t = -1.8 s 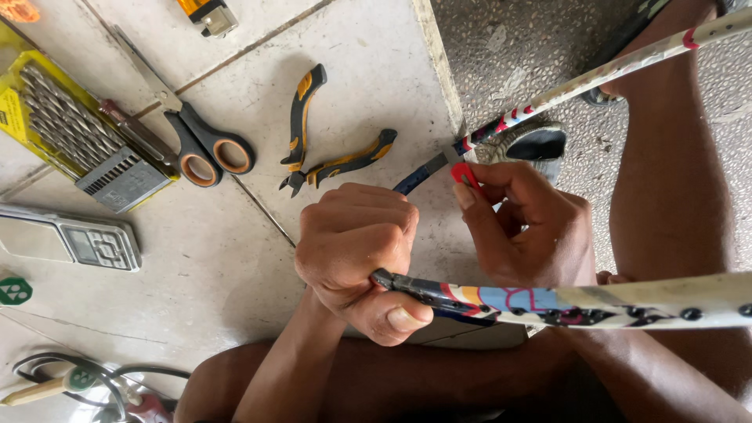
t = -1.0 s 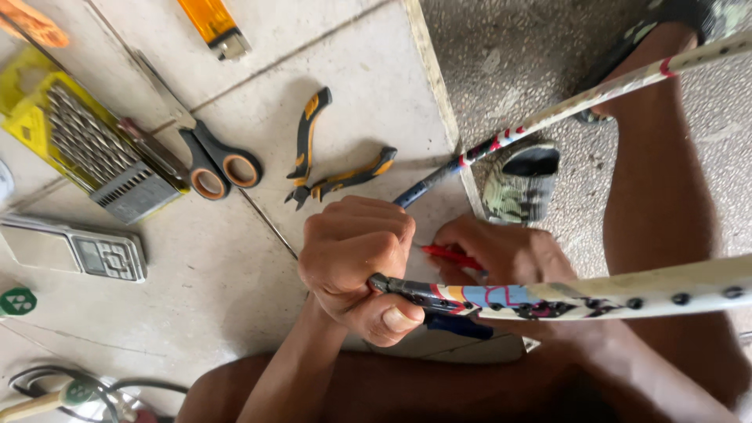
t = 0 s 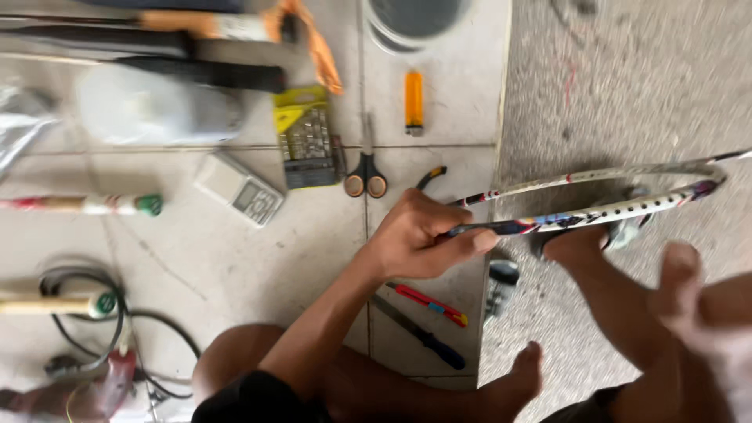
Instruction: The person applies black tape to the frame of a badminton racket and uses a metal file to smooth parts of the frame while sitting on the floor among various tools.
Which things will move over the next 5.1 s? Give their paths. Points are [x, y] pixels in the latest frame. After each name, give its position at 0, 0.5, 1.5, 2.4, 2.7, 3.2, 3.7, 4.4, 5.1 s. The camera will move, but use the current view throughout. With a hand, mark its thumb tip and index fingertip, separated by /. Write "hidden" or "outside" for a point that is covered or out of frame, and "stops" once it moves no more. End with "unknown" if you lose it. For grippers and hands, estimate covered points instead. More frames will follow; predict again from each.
white and blue racket with yellow grip: [599, 213] [620, 205] [450, 151] [380, 94] [369, 59] [355, 93] [257, 216] [153, 141] outside
red utility knife: [428, 303] [428, 303] [428, 303] [266, 232] [171, 285] [222, 198] [213, 198] stops
metal file with blue handle: [417, 333] [417, 333] [417, 333] [249, 252] [265, 267] stops
left hand: [489, 236]/[438, 246] [289, 254]/[332, 181] [437, 266]/[432, 242] [283, 233]/[267, 209] [196, 260]/[230, 270] [263, 209]/[212, 190] [79, 312]/[146, 328] [50, 347]/[67, 288] [49, 319]/[56, 294]
right hand: [701, 260]/[676, 252] [600, 221]/[631, 224] [466, 143]/[519, 165] [365, 68]/[423, 127] [346, 32]/[408, 95] [306, 79]/[342, 93] [279, 248]/[306, 227] [288, 215]/[323, 190] [93, 245]/[75, 223]

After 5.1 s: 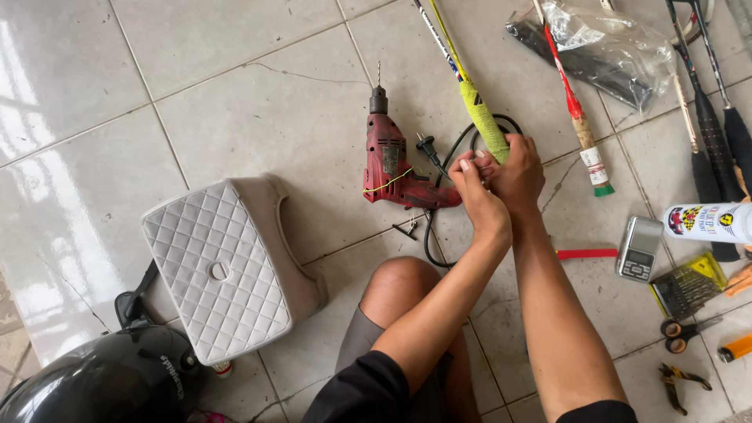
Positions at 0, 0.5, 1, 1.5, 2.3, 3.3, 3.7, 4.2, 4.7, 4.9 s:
white and blue racket with yellow grip: [456, 71] [471, 90] [474, 95] [660, 274] stops
red and white racket: [562, 73] [565, 82] [607, 123] [641, 318] [601, 371] [583, 358] [569, 366] [560, 365] [570, 369] [567, 369]
left hand: [466, 161]/[472, 153] [507, 161]/[516, 185] [499, 166]/[520, 181] [613, 206]/[571, 232] [696, 345]/[686, 325] [649, 349]/[659, 336] [667, 333]/[664, 327] [660, 331]/[664, 328] [688, 361]/[663, 343] [668, 361]/[648, 343]
right hand: [484, 154]/[504, 141] [574, 160]/[603, 146] [636, 220]/[664, 207] outside [727, 389]/[723, 377] [688, 364]/[682, 361] [680, 350]/[672, 349] [666, 341]/[652, 342] [705, 389]/[684, 368] [718, 373]/[691, 358]

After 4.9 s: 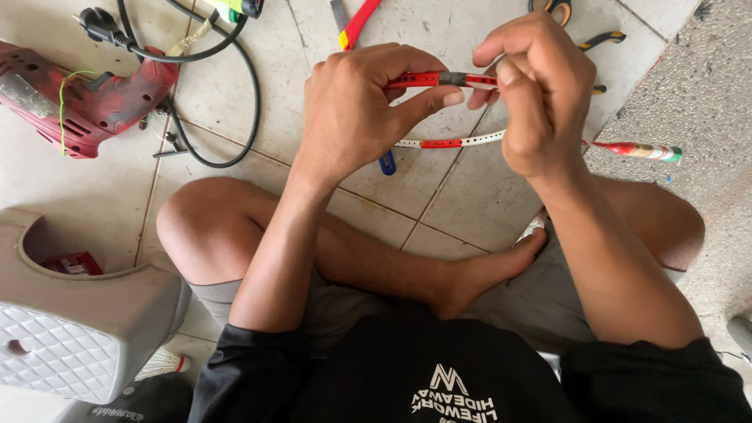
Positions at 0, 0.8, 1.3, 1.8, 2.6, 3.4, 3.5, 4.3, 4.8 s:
red and white racket: [464, 141] [462, 148] [462, 148] [459, 144] [441, 146] [469, 130] [454, 134] [487, 135] [480, 139]
left hand: [460, 90]/[437, 80] [398, 69]/[445, 63] [423, 89]/[435, 75] [433, 85]/[438, 60] [421, 73]/[428, 73] [451, 99]/[424, 93] [431, 91]/[430, 89] [448, 82]/[466, 91] [474, 110]/[431, 76]
right hand: [510, 62]/[485, 61] [458, 73]/[464, 116] [456, 67]/[455, 69] [464, 69]/[448, 75] [450, 105]/[434, 103] [467, 125]/[432, 137] [479, 130]/[459, 114] [454, 64]/[449, 92] [494, 47]/[494, 68]

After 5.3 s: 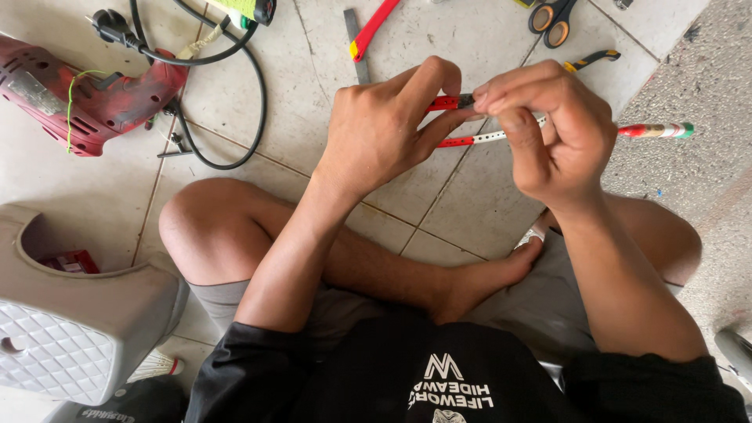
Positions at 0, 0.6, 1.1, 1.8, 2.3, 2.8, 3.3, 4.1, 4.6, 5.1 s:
red and white racket: [479, 139] [453, 172] [447, 180] [480, 179] [506, 172] [489, 172] [494, 166] [472, 162] [461, 165] [513, 158]
strip of clear tape: hidden hidden hidden hidden [474, 126] [480, 110] [493, 98] hidden hidden hidden
left hand: [475, 106]/[440, 92] [424, 115]/[453, 100] [422, 116]/[445, 109] [437, 96]/[448, 95] [427, 113]/[458, 121] [471, 108]/[460, 103] [481, 122]/[467, 100] [459, 99]/[475, 60] [455, 98]/[467, 74] [469, 89]/[456, 81]
right hand: [512, 104]/[499, 109] [472, 160]/[460, 148] [445, 180]/[439, 140] [521, 144]/[540, 92] [478, 80]/[468, 139] [498, 65]/[490, 82] [531, 72]/[517, 83] [493, 159]/[484, 153] [469, 153]/[460, 151] [420, 176]/[438, 125]

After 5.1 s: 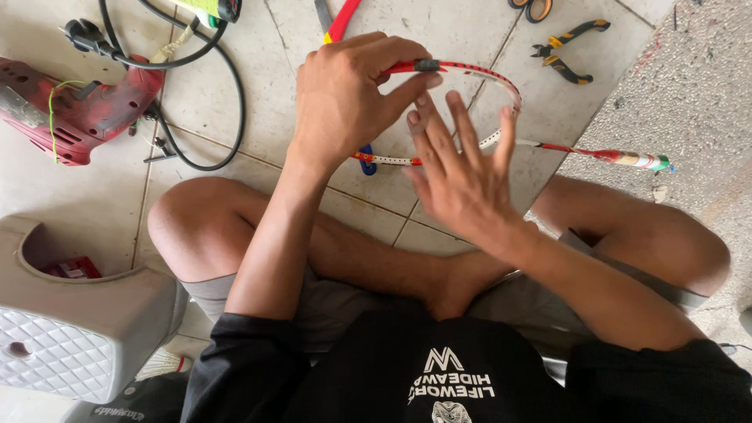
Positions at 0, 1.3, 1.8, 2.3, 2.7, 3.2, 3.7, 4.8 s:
red and white racket: [488, 141] [478, 159] [474, 160] [465, 161] [463, 158] [463, 160] [455, 161] [469, 155]
strip of clear tape: hidden [450, 89] [470, 81] [507, 56] [507, 72] [509, 78] [469, 109] hidden
left hand: [437, 72]/[422, 65] [415, 90]/[421, 114] [458, 110]/[420, 101] [463, 114]/[417, 105] [459, 110]/[412, 104] [457, 105]/[408, 99] [439, 86]/[412, 86] [439, 86]/[409, 76]
right hand: [400, 165]/[413, 112] [442, 77]/[447, 96] [481, 52]/[472, 72] [486, 71]/[475, 86] [493, 105]/[484, 110] [493, 103]/[488, 118] [468, 134]/[464, 140] [404, 211]/[434, 177]

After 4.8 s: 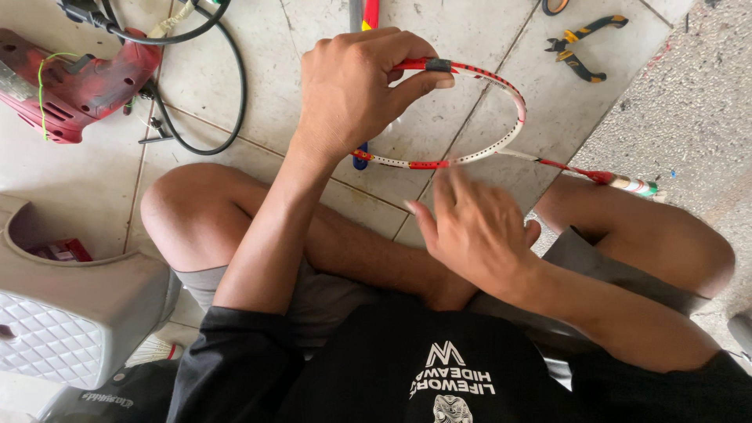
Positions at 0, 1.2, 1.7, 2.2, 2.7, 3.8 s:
red and white racket: [482, 150] [491, 155] [483, 156] [482, 156] [455, 158] [476, 159]
strip of clear tape: hidden [485, 100] [511, 71] [517, 84] [475, 89] hidden
left hand: [455, 76]/[423, 64] [442, 101]/[441, 112] [485, 132]/[433, 115] [475, 119]/[434, 105] [439, 94]/[433, 87] [437, 80]/[422, 79]
right hand: [410, 205]/[443, 172] [501, 71]/[484, 98] [512, 91]/[495, 106] [517, 105]/[498, 124] [474, 140]/[462, 144] [520, 96]/[563, 47]

